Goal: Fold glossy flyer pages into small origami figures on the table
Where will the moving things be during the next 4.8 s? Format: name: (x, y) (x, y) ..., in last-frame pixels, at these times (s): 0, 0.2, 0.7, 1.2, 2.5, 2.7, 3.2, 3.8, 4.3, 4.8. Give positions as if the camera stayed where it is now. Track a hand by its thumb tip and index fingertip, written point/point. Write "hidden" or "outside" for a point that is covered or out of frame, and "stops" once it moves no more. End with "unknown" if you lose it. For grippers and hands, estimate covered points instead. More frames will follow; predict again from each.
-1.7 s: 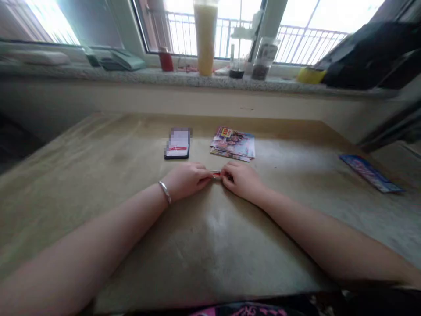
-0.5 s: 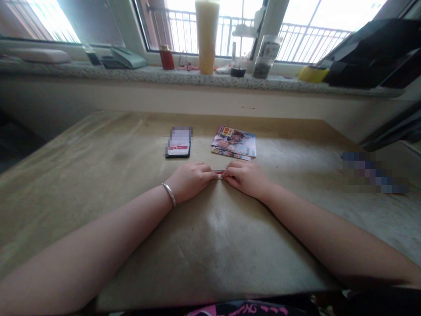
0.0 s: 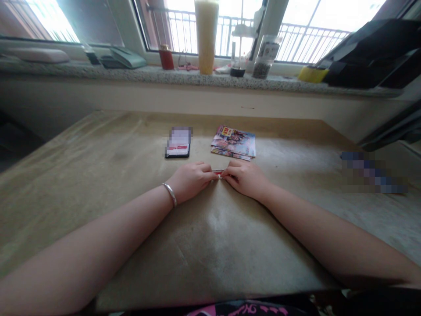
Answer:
left hand: (212, 179)/(217, 179) (212, 179)/(217, 179) (211, 179)/(217, 179) (212, 180)/(219, 179) (209, 181)/(214, 183) (209, 181)/(213, 183) (204, 181)/(208, 182) (198, 179)/(208, 183) (211, 179)/(217, 175) (213, 178)/(214, 177)
right hand: (224, 176)/(223, 178) (224, 176)/(223, 178) (226, 175)/(223, 177) (225, 176)/(224, 178) (230, 178)/(226, 180) (231, 179)/(228, 180) (234, 179)/(230, 181) (237, 179)/(233, 181) (235, 178)/(232, 180) (221, 177)/(222, 177)

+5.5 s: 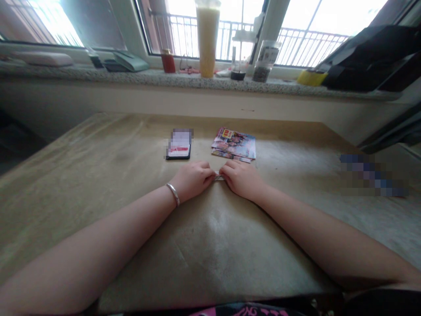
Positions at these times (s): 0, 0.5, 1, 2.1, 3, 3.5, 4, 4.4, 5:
right hand: (222, 174)/(222, 176) (222, 170)/(220, 172) (222, 173)/(222, 173) (219, 180)/(223, 178) (222, 176)/(224, 176) (223, 173)/(225, 175) (223, 174)/(224, 173) (226, 174)/(226, 176) (231, 172)/(231, 175)

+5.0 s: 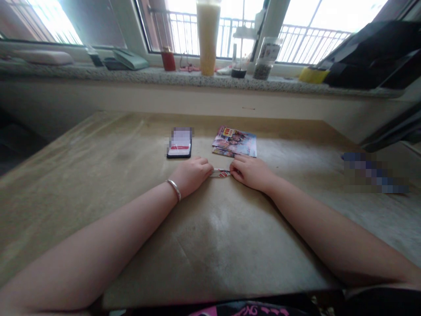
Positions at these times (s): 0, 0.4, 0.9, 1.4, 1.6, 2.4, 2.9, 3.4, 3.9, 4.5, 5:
left hand: (211, 172)/(208, 174) (210, 172)/(208, 176) (210, 170)/(215, 171) (214, 173)/(215, 173) (212, 172)/(214, 174) (215, 177)/(218, 174) (215, 180)/(219, 174) (216, 181)/(219, 181) (217, 184)/(223, 175) (219, 184)/(223, 178) (216, 182)/(219, 177)
right hand: (232, 171)/(233, 173) (228, 176)/(228, 170) (227, 173)/(227, 171) (229, 171)/(227, 170) (228, 171)/(224, 171) (223, 173)/(226, 176) (225, 178)/(228, 180) (229, 175)/(227, 178) (227, 174)/(226, 174) (228, 172)/(222, 171) (227, 173)/(221, 171)

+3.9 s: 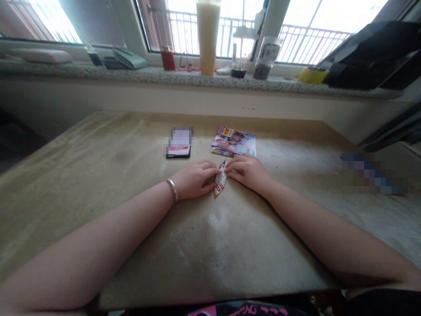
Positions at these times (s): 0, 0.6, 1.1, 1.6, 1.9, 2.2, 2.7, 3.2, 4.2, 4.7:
left hand: (216, 184)/(222, 175) (218, 185)/(222, 178) (215, 182)/(218, 177) (214, 181)/(216, 177) (213, 181)/(215, 178) (213, 181)/(216, 176) (217, 182)/(216, 179) (214, 179)/(210, 181) (217, 178)/(212, 177) (214, 173)/(212, 177)
right hand: (227, 174)/(225, 174) (227, 172)/(221, 171) (226, 173)/(220, 171) (224, 178)/(219, 177) (224, 179)/(224, 179) (224, 178)/(222, 180) (225, 176)/(223, 178) (224, 178)/(222, 180) (221, 180)/(221, 179) (221, 174)/(223, 178)

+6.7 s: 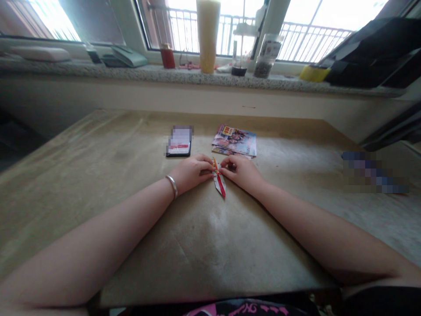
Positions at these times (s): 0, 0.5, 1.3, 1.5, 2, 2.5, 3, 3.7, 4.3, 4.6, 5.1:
left hand: (214, 175)/(215, 173) (215, 175)/(217, 174) (207, 182)/(218, 172) (204, 180)/(218, 177) (203, 177)/(219, 177) (204, 175)/(221, 176) (214, 177)/(211, 174) (215, 175)/(214, 173) (214, 176)/(215, 176) (215, 176)/(215, 174) (215, 180)/(215, 177)
right hand: (221, 170)/(222, 168) (218, 173)/(214, 171) (224, 173)/(220, 174) (223, 173)/(219, 175) (228, 175)/(218, 177) (234, 174)/(222, 178) (232, 173)/(223, 176) (221, 182)/(220, 175) (221, 180)/(221, 178) (221, 180)/(222, 181) (222, 184)/(224, 178)

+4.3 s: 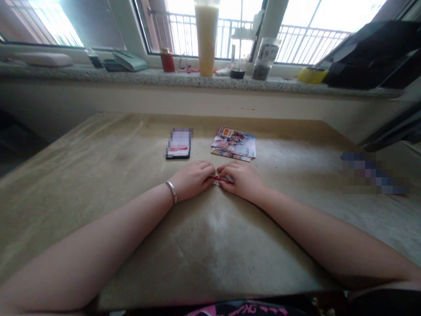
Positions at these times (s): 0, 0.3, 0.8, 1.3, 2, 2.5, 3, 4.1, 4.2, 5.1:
folded flyer paper origami piece: (217, 179) (217, 179) (218, 181) (220, 184) (220, 176) (222, 169) (224, 165) (219, 176) stops
left hand: (213, 179)/(214, 178) (214, 178)/(214, 176) (213, 182)/(214, 179) (216, 185)/(216, 181) (216, 179)/(214, 177) (218, 173)/(216, 173) (218, 172)/(218, 165) (215, 171)/(215, 174) (214, 172)/(214, 176) (213, 182)/(216, 182)
right hand: (220, 182)/(220, 180) (220, 182)/(220, 183) (221, 186)/(223, 181) (227, 187)/(229, 186) (227, 175)/(227, 176) (223, 171)/(227, 161) (218, 172)/(223, 164) (221, 174)/(222, 174) (221, 174)/(222, 175) (223, 182)/(221, 184)

